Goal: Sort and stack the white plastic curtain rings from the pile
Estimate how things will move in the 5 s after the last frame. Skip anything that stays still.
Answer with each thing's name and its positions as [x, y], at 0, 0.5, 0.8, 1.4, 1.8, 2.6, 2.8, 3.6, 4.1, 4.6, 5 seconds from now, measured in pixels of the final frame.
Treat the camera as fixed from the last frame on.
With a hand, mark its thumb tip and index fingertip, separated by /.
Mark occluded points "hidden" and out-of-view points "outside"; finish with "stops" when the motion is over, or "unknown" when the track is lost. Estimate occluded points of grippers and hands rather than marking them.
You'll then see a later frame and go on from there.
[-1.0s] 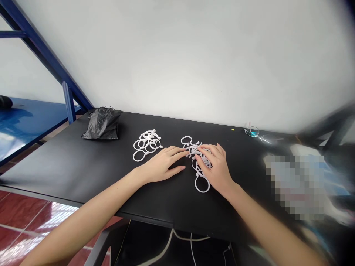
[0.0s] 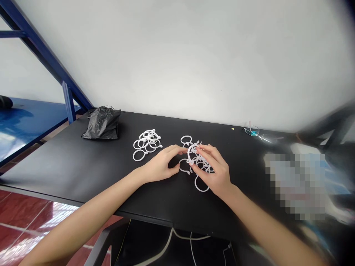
white plastic curtain ring: [192, 154] [188, 160] [187, 162] [184, 165] [184, 165] [184, 165] [171, 146] [162, 145] stops
left hand: [180, 164]/[190, 151] [190, 173]/[193, 154] [187, 171]/[195, 153] [191, 175]/[193, 160] [191, 176]/[192, 160] [189, 172]/[191, 160] [175, 151]/[176, 139] [164, 146]/[164, 144] [176, 150]/[177, 142] [184, 159]/[186, 162] [185, 164]/[183, 166]
right hand: [194, 162]/[194, 149] [191, 167]/[186, 171] [194, 164]/[190, 161] [194, 165]/[189, 165] [194, 164]/[188, 163] [193, 164]/[189, 161] [195, 162]/[192, 152] [185, 170]/[183, 171] [188, 168]/[185, 169] [188, 171]/[185, 167] [188, 170]/[181, 169]

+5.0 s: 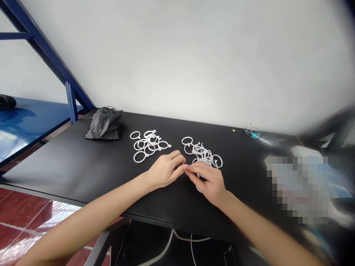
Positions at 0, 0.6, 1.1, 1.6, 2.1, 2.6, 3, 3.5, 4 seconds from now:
white plastic curtain ring: [183, 165] [169, 151] [164, 149] hidden hidden hidden hidden hidden hidden
white plastic curtain ring: [187, 141] [187, 141] [187, 141] [185, 144] [193, 154] [204, 150] [208, 145] [210, 144] [212, 142]
left hand: [186, 165]/[184, 168] [181, 155]/[174, 152] [170, 152]/[168, 147] [177, 157]/[175, 152] [186, 172]/[189, 162] [189, 179]/[193, 166] [192, 181]/[196, 167] [210, 160]/[211, 146] [206, 151]/[207, 147]
right hand: [189, 172]/[182, 170] [191, 167]/[188, 161] [192, 165]/[188, 160] [188, 166]/[187, 162] [197, 158]/[199, 159] [206, 150]/[208, 148] [213, 147]/[212, 143] [217, 147]/[215, 139] [218, 143]/[217, 136]

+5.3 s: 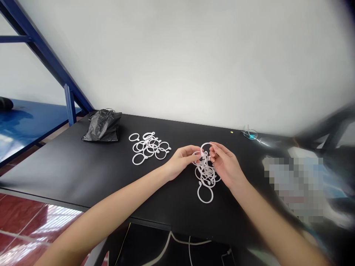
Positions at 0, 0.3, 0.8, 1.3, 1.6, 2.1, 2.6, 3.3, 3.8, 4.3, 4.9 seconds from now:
white plastic curtain ring: [207, 149] [207, 151] [208, 149] [207, 147] [209, 146] [211, 145] [199, 146] [190, 154] [197, 154] [161, 140] hidden
left hand: [204, 156]/[204, 152] [201, 151]/[201, 148] [200, 157]/[201, 152] [204, 157]/[202, 160] [205, 161]/[203, 163] [198, 159]/[203, 157] [201, 150]/[199, 153] [200, 151]/[198, 147] [197, 153]/[194, 162] [171, 142]/[167, 142] [182, 157]/[187, 160]
right hand: [213, 145]/[211, 143] [211, 146]/[210, 145] [213, 145]/[212, 142] [213, 145]/[213, 142] [215, 143]/[215, 141] [218, 142]/[217, 140] [208, 149]/[207, 143] [201, 158]/[199, 156] [200, 160]/[197, 156] [203, 155]/[200, 152] [203, 155]/[200, 155]

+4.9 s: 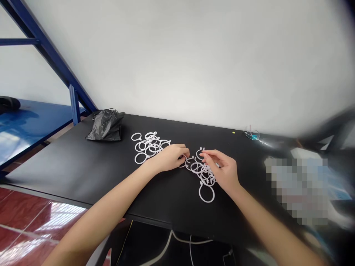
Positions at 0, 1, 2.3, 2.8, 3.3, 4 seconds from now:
white plastic curtain ring: [182, 161] [191, 161] [170, 146] stops
left hand: [184, 157]/[188, 160] [195, 157]/[194, 163] [178, 147]/[175, 144] [191, 155]/[191, 157] [197, 162]/[195, 163] [207, 162]/[208, 156]
right hand: [205, 155]/[202, 154] [198, 164]/[196, 168] [207, 153]/[203, 152] [204, 155]/[202, 156] [209, 151]/[204, 151] [205, 156]/[205, 154]

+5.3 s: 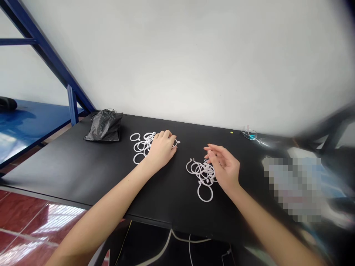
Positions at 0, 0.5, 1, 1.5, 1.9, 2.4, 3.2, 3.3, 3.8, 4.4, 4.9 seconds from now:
white plastic curtain ring: [191, 167] [191, 167] [191, 166] [196, 158] [196, 151] [192, 148] [197, 150] [200, 151] [185, 160] [182, 150] [188, 159]
white plastic curtain ring: hidden hidden hidden hidden [194, 164] [195, 156] [207, 151] [210, 149] [222, 144] [206, 155] [203, 159]
left hand: [175, 145]/[176, 141] [171, 142]/[169, 140] [189, 163]/[193, 160] [193, 155]/[197, 151] [194, 149]/[193, 142] [194, 147]/[192, 141] [195, 150]/[196, 145] [197, 154]/[198, 153] [187, 154]/[190, 161] [184, 146]/[187, 149] [192, 153]/[196, 155]
right hand: [210, 152]/[208, 146] [202, 157]/[199, 156] [204, 157]/[202, 159] [208, 155]/[205, 155] [192, 169]/[196, 151] [198, 161]/[197, 159] [208, 151]/[208, 151] [210, 151]/[210, 148] [220, 148]/[222, 144] [211, 154]/[206, 151] [206, 154]/[203, 151]

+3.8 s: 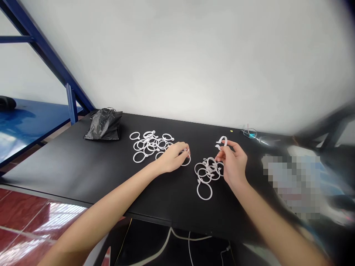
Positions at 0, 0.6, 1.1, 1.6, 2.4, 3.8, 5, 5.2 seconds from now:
white plastic curtain ring: [185, 158] [181, 148] [187, 157] [189, 165] [193, 160] [158, 137] hidden hidden
white plastic curtain ring: [222, 143] [206, 154] [201, 150] stops
left hand: [187, 152]/[190, 159] [184, 144]/[187, 148] [191, 152]/[196, 154] [196, 163]/[200, 154] [193, 157]/[189, 165] [165, 134]/[164, 135] [195, 152]/[202, 156] [197, 152]/[204, 155]
right hand: [220, 147]/[222, 143] [211, 152]/[205, 150] [206, 152]/[202, 150] [196, 161]/[193, 157] [197, 162]/[194, 159] [200, 156]/[199, 155] stops

